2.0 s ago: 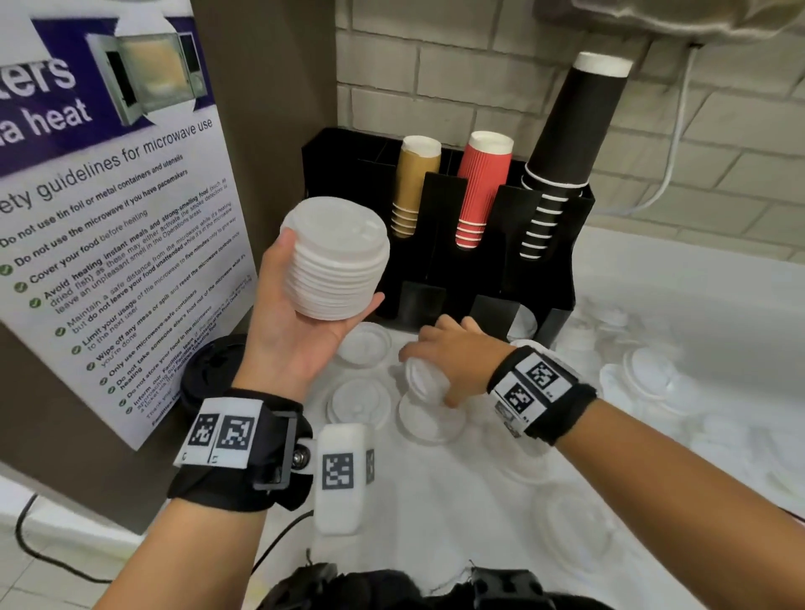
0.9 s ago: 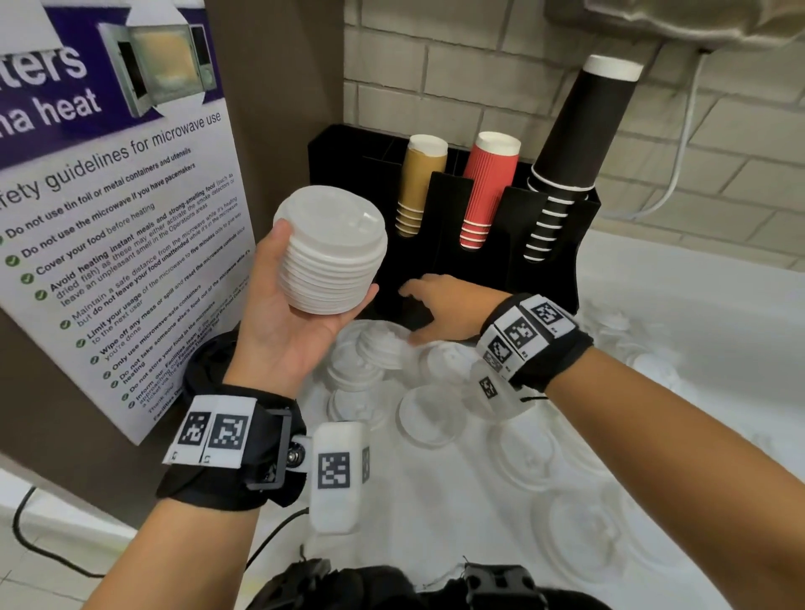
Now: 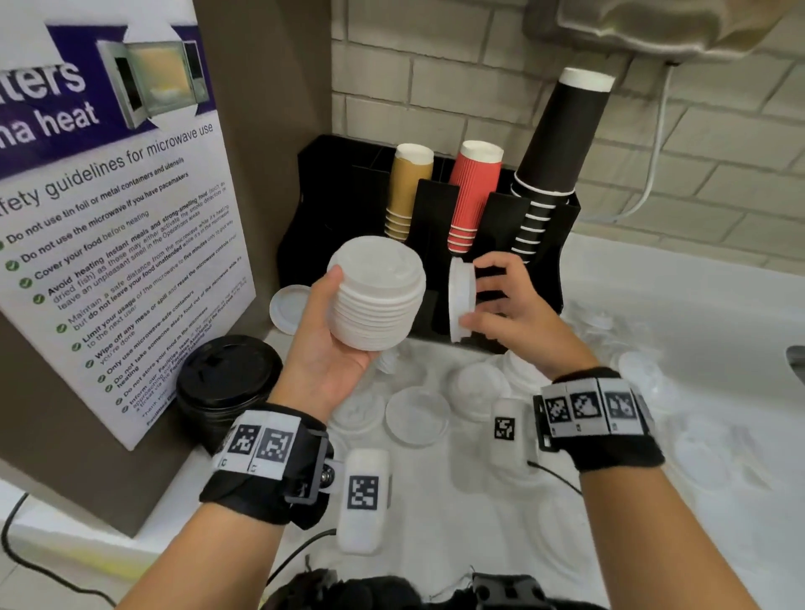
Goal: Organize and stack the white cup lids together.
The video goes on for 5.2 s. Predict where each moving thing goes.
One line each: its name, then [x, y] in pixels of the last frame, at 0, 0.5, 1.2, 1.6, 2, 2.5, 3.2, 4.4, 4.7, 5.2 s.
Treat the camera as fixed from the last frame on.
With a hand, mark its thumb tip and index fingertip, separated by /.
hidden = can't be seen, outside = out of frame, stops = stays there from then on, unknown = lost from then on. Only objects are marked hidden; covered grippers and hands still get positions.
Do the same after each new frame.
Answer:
stack of white cup lids: [376, 292] [425, 332] [433, 333] [397, 310] [390, 314] [408, 320] [472, 350] [463, 340] [472, 340] [473, 349]
white cup lid: [516, 449] [516, 449] [516, 449] [516, 449] [516, 449] [503, 444] [499, 325] hidden hidden hidden
white cup lid: [566, 528] [566, 528] [566, 528] [566, 528] [566, 528] [566, 528] [566, 528] [572, 541] [555, 519] [532, 316]
left hand: [340, 268]/[365, 264] [397, 294]/[420, 290] [404, 299]/[421, 294] [366, 287]/[382, 279] [355, 285]/[375, 280] [392, 299]/[393, 287] [478, 362]/[467, 302] [465, 339]/[441, 299] [475, 349]/[454, 301] [483, 358]/[462, 299]
right hand: [455, 317]/[472, 264] [459, 320]/[464, 284] [451, 317]/[453, 280] [483, 430]/[452, 370] [474, 392]/[479, 363] [506, 474]/[487, 399] [508, 341]/[498, 284] [607, 591]/[517, 488] [569, 556]/[512, 476] [509, 329]/[515, 269]

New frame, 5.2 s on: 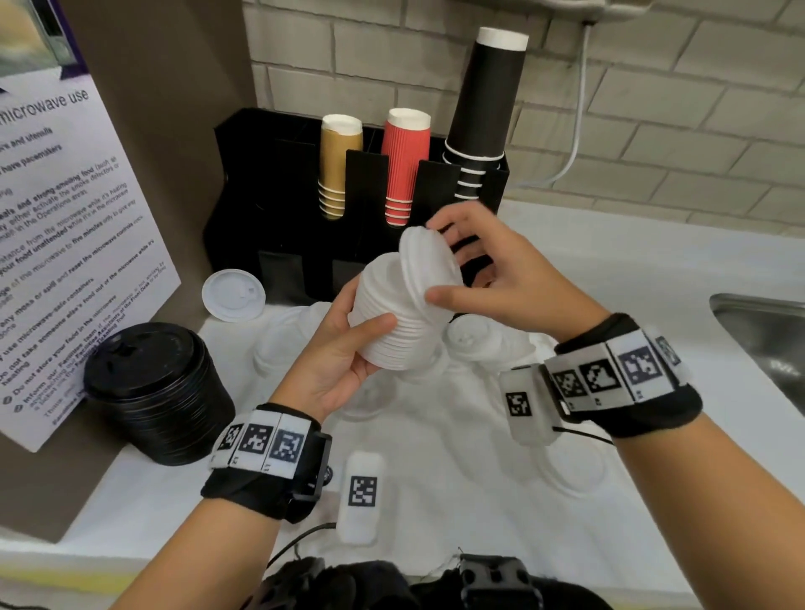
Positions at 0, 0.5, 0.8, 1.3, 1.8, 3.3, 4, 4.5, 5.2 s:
stack of white cup lids: [396, 314] [388, 312] [380, 308] [387, 303] [399, 299] [345, 280] [353, 281] [358, 286] [394, 303]
white cup lid: [430, 270] [397, 277] [388, 274] [394, 269] [410, 266] hidden hidden hidden hidden
white cup lid: hidden hidden hidden hidden hidden hidden [442, 350] [438, 248] [403, 266]
left hand: [397, 319]/[389, 268] [377, 320]/[383, 270] [365, 315]/[374, 271] [372, 310]/[381, 269] [387, 302]/[389, 264] [335, 289]/[329, 247] [342, 292]/[341, 250] [348, 297]/[344, 254] [390, 316]/[383, 266]
right hand: [426, 291]/[428, 230] [396, 293]/[376, 245] [385, 290]/[366, 244] [394, 295]/[377, 242] [413, 292]/[390, 236] [435, 357]/[422, 339] [459, 374]/[434, 316] [434, 265]/[446, 211] [400, 283]/[375, 236]

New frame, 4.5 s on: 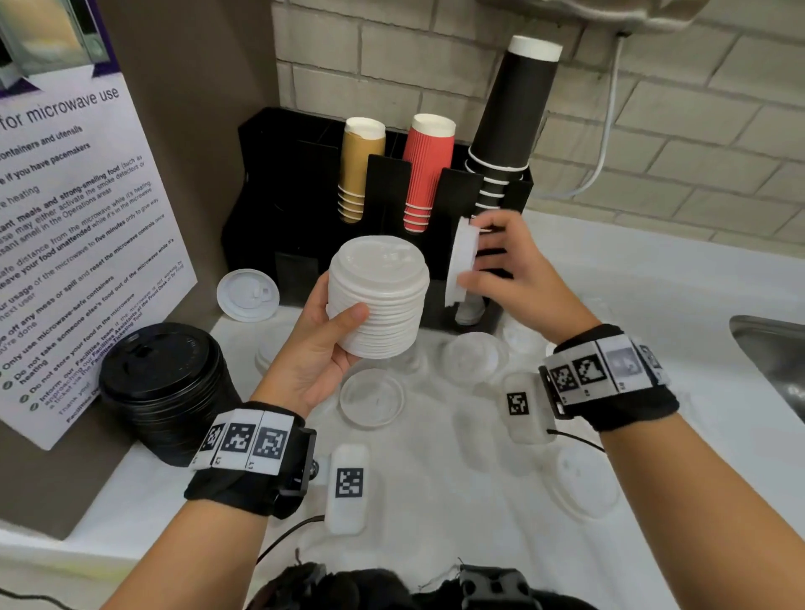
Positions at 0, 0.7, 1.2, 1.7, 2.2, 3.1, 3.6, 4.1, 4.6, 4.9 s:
stack of white cup lids: [377, 297] [414, 317] [392, 310] [378, 310] [376, 302] [371, 293] [408, 300] stops
white cup lid: [460, 262] [425, 279] hidden hidden hidden hidden hidden hidden hidden hidden
small white cup lid: hidden hidden hidden hidden hidden hidden hidden hidden [521, 392] [466, 426]
small white cup lid: [473, 358] [473, 358] [473, 358] [473, 358] [472, 319] [461, 347] [483, 361] [500, 373] [497, 364] [497, 364]
left hand: [370, 311]/[364, 262] [412, 333]/[403, 277] [383, 335]/[378, 273] [366, 330]/[361, 273] [366, 310]/[359, 268] [364, 301]/[356, 262] [402, 308]/[391, 268] [408, 312]/[397, 271] [408, 303]/[394, 267] [400, 304]/[395, 267]
right hand: [455, 278]/[471, 225] [422, 297]/[398, 248] [462, 311]/[457, 292] [468, 392]/[465, 329] [491, 284]/[465, 296] [435, 334]/[437, 292] [514, 437]/[539, 403] [490, 391]/[493, 366] [509, 415]/[512, 354] [522, 441]/[527, 361]

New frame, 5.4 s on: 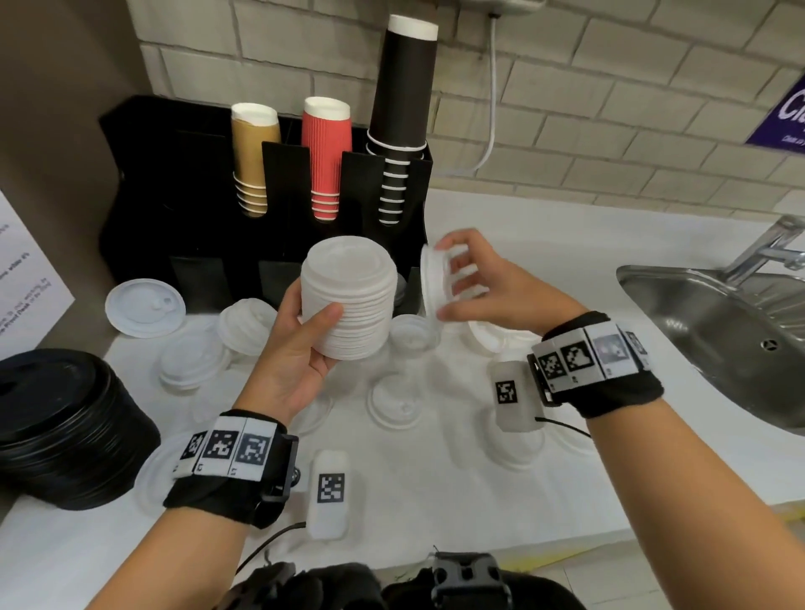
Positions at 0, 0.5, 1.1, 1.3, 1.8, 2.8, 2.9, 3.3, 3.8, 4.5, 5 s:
stack of white cup lids: [348, 297] [369, 305] [363, 303] [354, 296] [367, 301] [381, 316] [382, 318] [391, 305] [387, 287] [385, 304] [397, 319]
white cup lid: [516, 443] [516, 443] [516, 443] [516, 443] [475, 396] [388, 278] [389, 280] hidden hidden hidden hidden
white cup lid: [435, 282] [384, 268] hidden hidden hidden hidden hidden hidden hidden hidden hidden
white cup lid: hidden hidden hidden hidden hidden hidden hidden hidden [515, 371] [461, 287] [413, 283]
left hand: [341, 307]/[330, 266] [365, 320]/[353, 271] [355, 318]/[346, 271] [345, 311]/[337, 267] [349, 310]/[350, 269] [374, 331]/[368, 283] [373, 329]/[368, 283] [372, 297]/[367, 279] [339, 271]/[369, 263] [371, 318]/[363, 274] [392, 339]/[378, 288]
right hand: [436, 315]/[437, 252] [389, 286]/[367, 229] [396, 272]/[390, 231] [458, 396]/[466, 356] [477, 424]/[463, 370] [388, 296]/[365, 247] [387, 300]/[363, 252] [432, 259]/[428, 217] [514, 392]/[521, 339] [457, 316]/[470, 257] [409, 312]/[400, 257]

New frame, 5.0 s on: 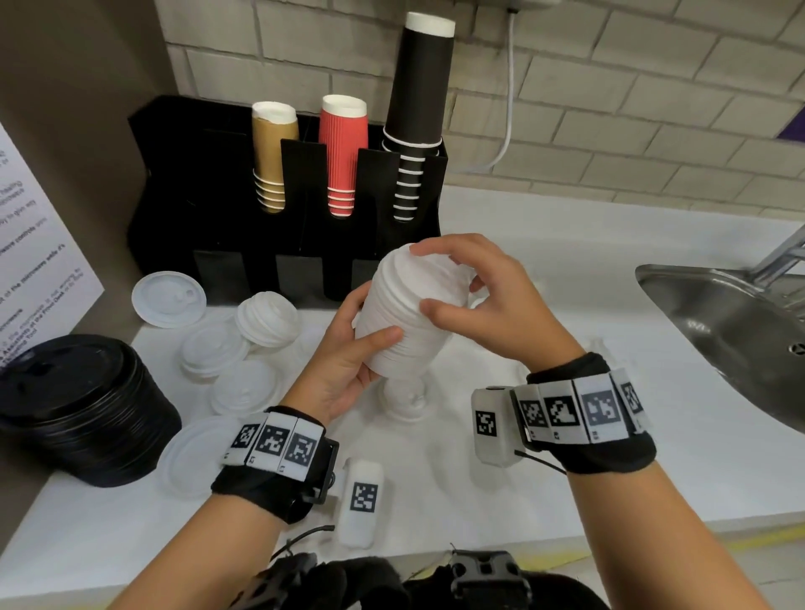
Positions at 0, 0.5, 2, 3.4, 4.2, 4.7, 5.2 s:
stack of white cup lids: [409, 312] [413, 318] [397, 304] [396, 301] [389, 298] [400, 306] [401, 304]
white cup lid: hidden hidden hidden [578, 372] [465, 291] [425, 270] [419, 272]
left hand: [403, 331]/[391, 282] [404, 334]/[392, 285] [382, 321]/[376, 277] [379, 322]/[373, 276] [376, 318]/[366, 274] [389, 331]/[378, 280] [389, 324]/[381, 278]
right hand: [420, 305]/[413, 251] [414, 318]/[405, 265] [477, 317]/[495, 267] [549, 366]/[586, 354] [470, 296]/[477, 260] [417, 290]/[426, 247] [404, 299]/[407, 254]

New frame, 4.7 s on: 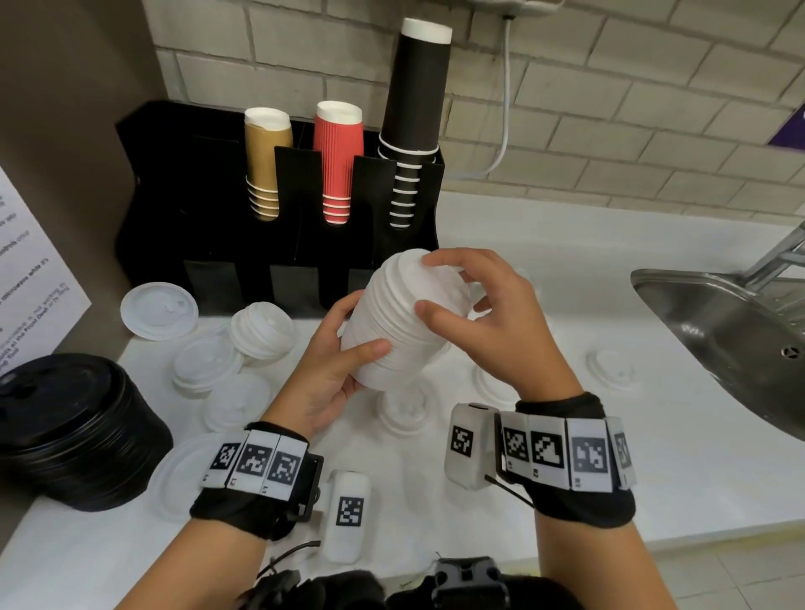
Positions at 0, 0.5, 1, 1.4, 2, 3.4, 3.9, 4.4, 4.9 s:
stack of white cup lids: [400, 321] [401, 319] [366, 296] [363, 295] [359, 298] [361, 300] [340, 295] [333, 263] [336, 263]
white cup lid: [490, 328] [490, 328] [490, 328] [495, 327] [458, 312] [369, 261] hidden hidden hidden
left hand: [389, 348]/[376, 292] [389, 340]/[379, 290] [350, 322]/[339, 274] [349, 321]/[337, 273] [344, 325]/[330, 274] [348, 324]/[339, 278] [318, 318]/[317, 273] [316, 285]/[305, 244] [328, 285]/[306, 246]
right hand: [418, 305]/[426, 261] [404, 314]/[407, 268] [488, 349]/[507, 308] [502, 348]/[501, 298] [443, 327]/[449, 297] [376, 283]/[365, 241] [451, 253]/[459, 230] [481, 304]/[495, 277] [476, 291]/[490, 270]

